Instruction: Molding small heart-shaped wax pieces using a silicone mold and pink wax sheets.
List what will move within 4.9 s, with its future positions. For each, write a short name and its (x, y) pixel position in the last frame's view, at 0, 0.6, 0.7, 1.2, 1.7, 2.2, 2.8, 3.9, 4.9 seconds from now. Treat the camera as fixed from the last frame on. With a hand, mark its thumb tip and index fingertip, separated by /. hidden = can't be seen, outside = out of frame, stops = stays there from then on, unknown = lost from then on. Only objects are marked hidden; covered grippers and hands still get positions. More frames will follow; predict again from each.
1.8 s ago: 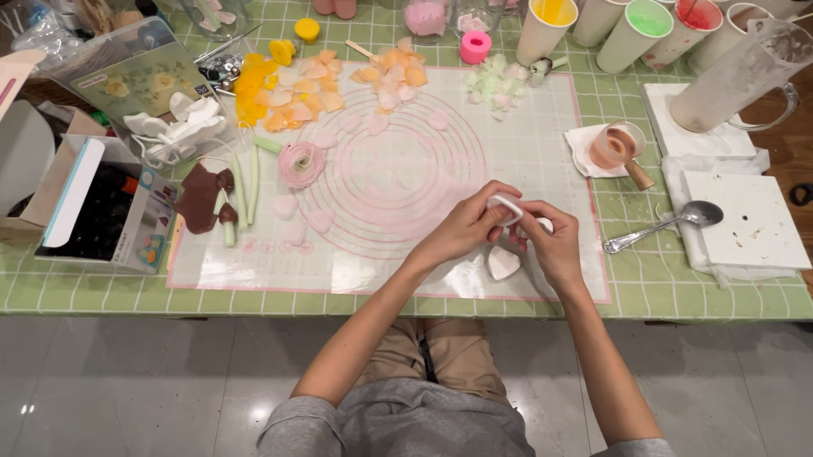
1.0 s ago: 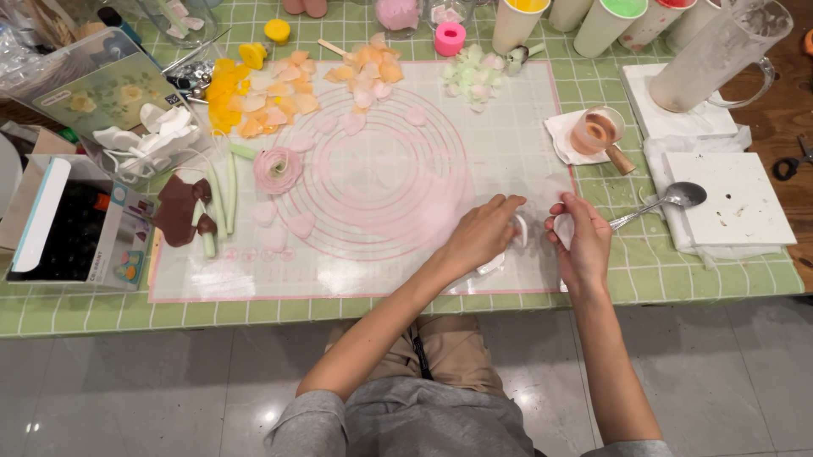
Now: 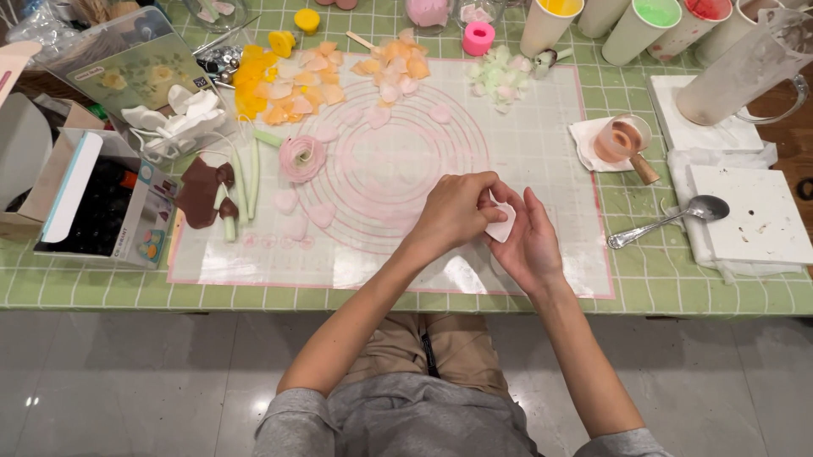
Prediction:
white silicone petal mold, lower half: (500, 223) (534, 216) (554, 215) (530, 216) (525, 217) (512, 205) (530, 196) (495, 173) (484, 179)
white silicone petal mold, upper half: (506, 259) (506, 259) (507, 258) (523, 217) (521, 216) (510, 201) (531, 191) (496, 169) (485, 175)
pink heart-shaped wax piece: (500, 220) (535, 213) (554, 212) hidden hidden hidden hidden hidden hidden
left hand: (504, 217)/(500, 206) (516, 207)/(498, 195) (516, 242)/(510, 222) (528, 242)/(532, 184) (528, 248)/(540, 187) (506, 216)/(501, 196) (524, 199)/(521, 191) (493, 161)/(494, 159) (476, 195)/(476, 176)
right hand: (531, 192)/(491, 185) (555, 197)/(529, 180) (583, 196)/(558, 182) (570, 199)/(532, 184) (538, 203)/(530, 178) (519, 218)/(518, 195) (534, 205)/(537, 206) (506, 168)/(508, 175) (490, 183)/(487, 175)

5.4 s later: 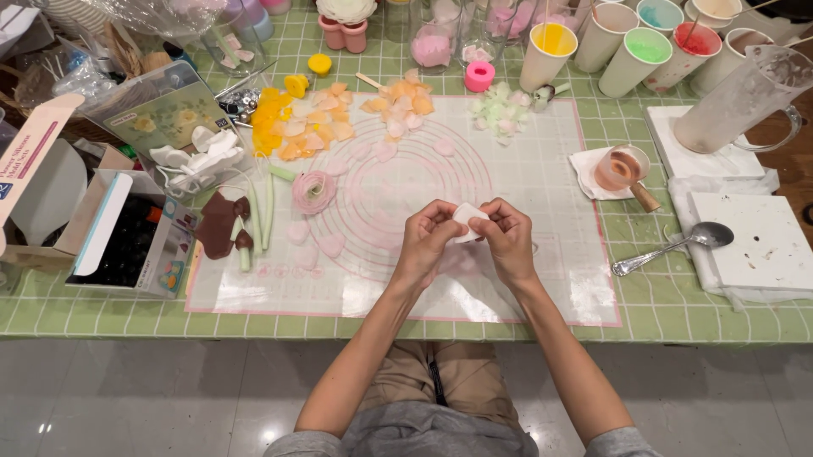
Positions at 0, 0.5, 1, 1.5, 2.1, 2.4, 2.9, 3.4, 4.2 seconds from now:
white silicone petal mold, lower half: (467, 225) (499, 220) (512, 227) (544, 242) (528, 247) (520, 242) (514, 249) (516, 233) (569, 224)
white silicone petal mold, upper half: (467, 221) (498, 216) (505, 228) (513, 286) (506, 285) stops
pink heart-shaped wax piece: hidden hidden hidden (544, 239) (529, 244) (519, 240) (513, 246) (460, 171) hidden
left hand: (462, 226)/(463, 217) (483, 222)/(489, 204) (511, 246)/(514, 211) (514, 296)/(517, 263) (521, 246)/(526, 230) (506, 240)/(512, 227) (510, 242)/(519, 234) (462, 170)/(461, 165) (446, 146)/(461, 136)
right hand: (475, 219)/(478, 219) (511, 224)/(501, 195) (527, 230)/(516, 213) (572, 240)/(538, 223) (549, 237)/(523, 230) (539, 232)/(510, 224) (532, 234)/(506, 229) (536, 228)/(509, 219) (594, 215)/(563, 202)

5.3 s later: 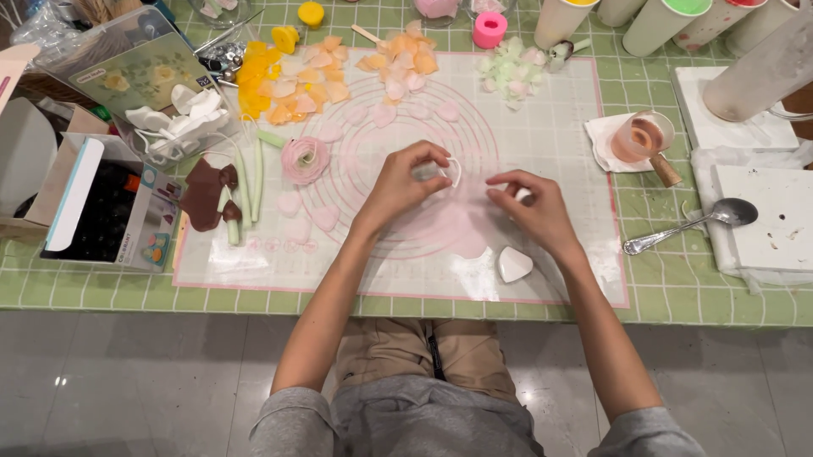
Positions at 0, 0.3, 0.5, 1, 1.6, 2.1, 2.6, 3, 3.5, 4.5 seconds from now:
left hand: (448, 182)/(444, 168) (449, 188)/(440, 179) (448, 190)/(439, 183) (441, 191)/(436, 163) (447, 192)/(441, 171) (446, 194)/(438, 171) (446, 196)/(438, 174) (451, 193)/(444, 162) (451, 193)/(451, 162) (442, 193)/(450, 185)
right hand: (495, 191)/(490, 184) (465, 199)/(470, 167) (460, 196)/(466, 164) (458, 198)/(460, 168) (454, 193)/(461, 168) (450, 199)/(462, 174) (449, 193)/(458, 172) (459, 194)/(461, 167) (460, 199)/(462, 164) (463, 200)/(467, 169)

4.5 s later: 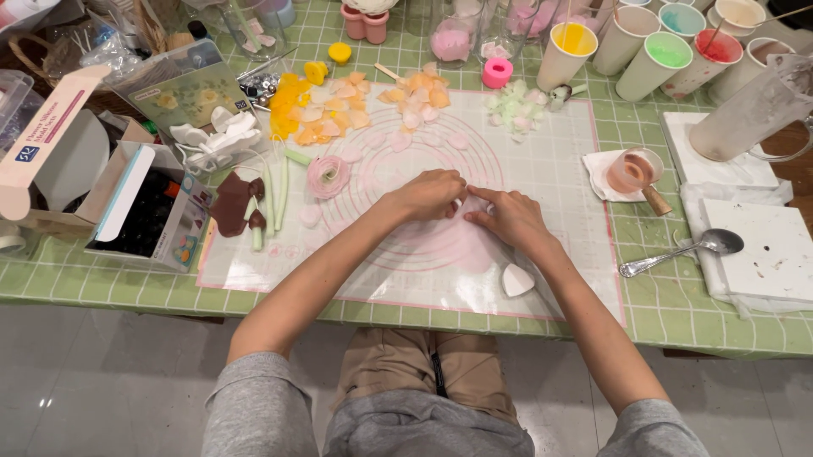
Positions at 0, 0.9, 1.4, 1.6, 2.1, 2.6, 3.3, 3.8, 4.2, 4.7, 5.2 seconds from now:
white heart-shaped cutter: (459, 201) (443, 167) (482, 192) (492, 201) (502, 214) (522, 222) (545, 243) stops
white silicone petal mold, lower half: hidden hidden hidden hidden hidden hidden (578, 249) (515, 232) (512, 232) (533, 227) (559, 226)
white silicone petal mold, upper half: (517, 279) (517, 279) (517, 279) (517, 279) (517, 279) (517, 279) (517, 279) (517, 279) (517, 279) (517, 279) (528, 245)
pink heart-shaped wax piece: hidden (443, 169) (482, 193) (492, 202) (502, 214) (524, 232) (574, 208) (515, 229) (512, 229) (533, 226) (559, 223)
left hand: (448, 212)/(455, 205) (453, 173)/(453, 175) (493, 194)/(497, 193) (503, 205)/(508, 203) (509, 214)/(516, 205) (521, 218)/(546, 198) (559, 205)/(555, 209) (509, 227)/(501, 223) (506, 223)/(497, 219) (523, 208)/(515, 196) (528, 272)/(535, 227)
right hand: (467, 218)/(471, 191) (467, 219)/(471, 188) (495, 205)/(494, 181) (504, 213)/(506, 190) (514, 225)/(510, 204) (539, 228)/(530, 225) (586, 221)/(577, 223) (538, 223)/(512, 218) (529, 231)/(509, 217) (544, 231)/(536, 207) (585, 227)/(569, 210)

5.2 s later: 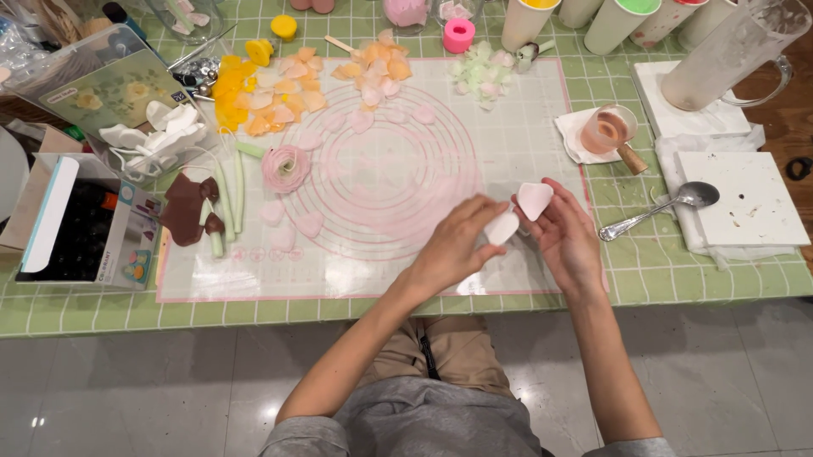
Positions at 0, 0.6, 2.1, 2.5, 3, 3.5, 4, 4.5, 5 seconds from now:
white silicone petal mold, lower half: (533, 199) (506, 208) (444, 150) (441, 132) (437, 146) (444, 152) (453, 148) (439, 134) (461, 133)
white silicone petal mold, upper half: (502, 227) (503, 206) (443, 145) (440, 126) (436, 141) (443, 148) (452, 144) (437, 128) (443, 135)
pink heart-shaped wax piece: (533, 197) hidden hidden hidden hidden hidden hidden hidden (461, 131)
left hand: (504, 254)/(508, 206) (503, 234)/(507, 187) (440, 145)/(441, 138) (435, 140)/(434, 128) (437, 151)/(436, 145) (443, 152)/(440, 152) (443, 151)/(441, 156) (422, 136)/(431, 143) (438, 148)/(437, 124)
right hand: (560, 199)/(543, 181) (517, 206)/(506, 188) (451, 147)/(455, 152) (447, 142)/(449, 130) (446, 152)/(443, 132) (451, 150)/(450, 143) (463, 143)/(464, 138) (461, 145)/(449, 111) (457, 147)/(462, 112)

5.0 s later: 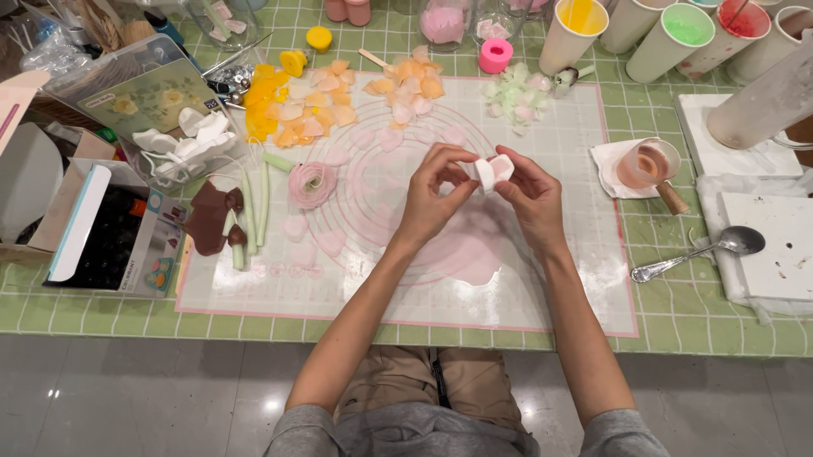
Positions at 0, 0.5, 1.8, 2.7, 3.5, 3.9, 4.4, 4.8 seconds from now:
white silicone petal mold, lower half: (500, 169) (486, 171) (560, 257) (563, 286) (549, 278) (525, 277) (520, 278) (527, 253)
white silicone petal mold, upper half: (484, 174) (475, 176) (532, 248) (533, 266) hidden hidden hidden (522, 283)
pink heart-shaped wax piece: (500, 166) hidden (538, 241) (485, 270) (482, 239) (483, 254) (478, 245) (326, 235)
left hand: (476, 184)/(477, 161) (469, 185)/(462, 165) (516, 256)/(524, 245) (519, 282)/(520, 257) (482, 232)/(489, 211) (487, 237)/(492, 215) (484, 231)/(481, 215) (326, 215)/(324, 213)
right hand: (495, 183)/(502, 147) (502, 169)/(484, 156) (586, 240)/(562, 237) (523, 289)/(535, 244) (517, 271)/(526, 251) (495, 264)/(507, 260) (487, 257)/(492, 253) (507, 244)/(501, 239)

